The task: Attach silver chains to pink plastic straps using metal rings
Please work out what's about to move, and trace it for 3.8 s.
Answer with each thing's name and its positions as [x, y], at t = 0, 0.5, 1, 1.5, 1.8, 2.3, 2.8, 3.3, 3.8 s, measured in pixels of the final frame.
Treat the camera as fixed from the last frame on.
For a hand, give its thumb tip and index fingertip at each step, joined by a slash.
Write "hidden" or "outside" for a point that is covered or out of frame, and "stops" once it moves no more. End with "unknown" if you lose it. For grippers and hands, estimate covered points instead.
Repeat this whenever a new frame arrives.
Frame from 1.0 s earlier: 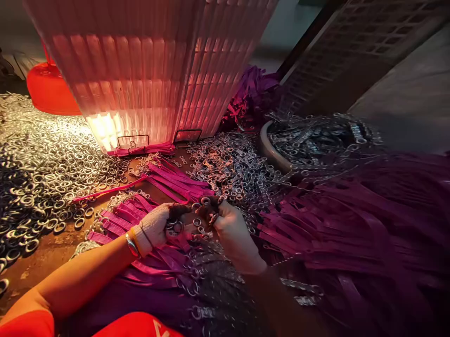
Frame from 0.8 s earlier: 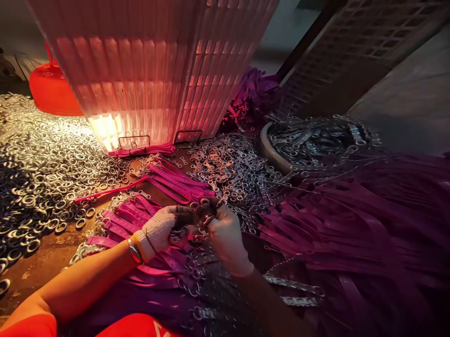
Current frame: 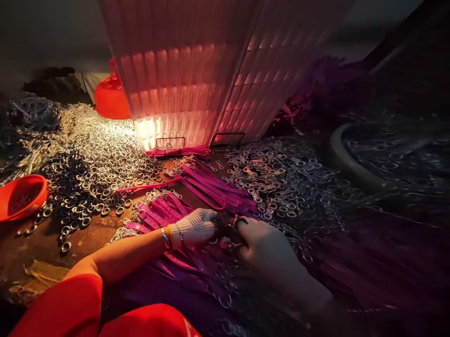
handful of metal rings: [214, 236] [191, 222] [197, 237] [205, 256] hidden hidden hidden hidden [212, 250]
pink plastic strap: hidden hidden [191, 205] [205, 214] [209, 215] [211, 217] [210, 216] [218, 220] [206, 213]
left hand: [223, 232]/[228, 235] [201, 209]/[199, 216] [188, 187]/[188, 187] [232, 239]/[218, 247] [231, 248]/[224, 257] [223, 254]/[220, 262] [219, 252]/[220, 262] [187, 217]/[192, 203] [226, 236]/[232, 238]
right hand: [238, 239]/[238, 239] [216, 232]/[216, 239] [234, 242]/[230, 244] [245, 269]/[237, 267] [247, 266]/[241, 269] [253, 278]/[240, 265] [236, 263]/[230, 260] [222, 279]/[225, 271] [339, 320]/[317, 314]

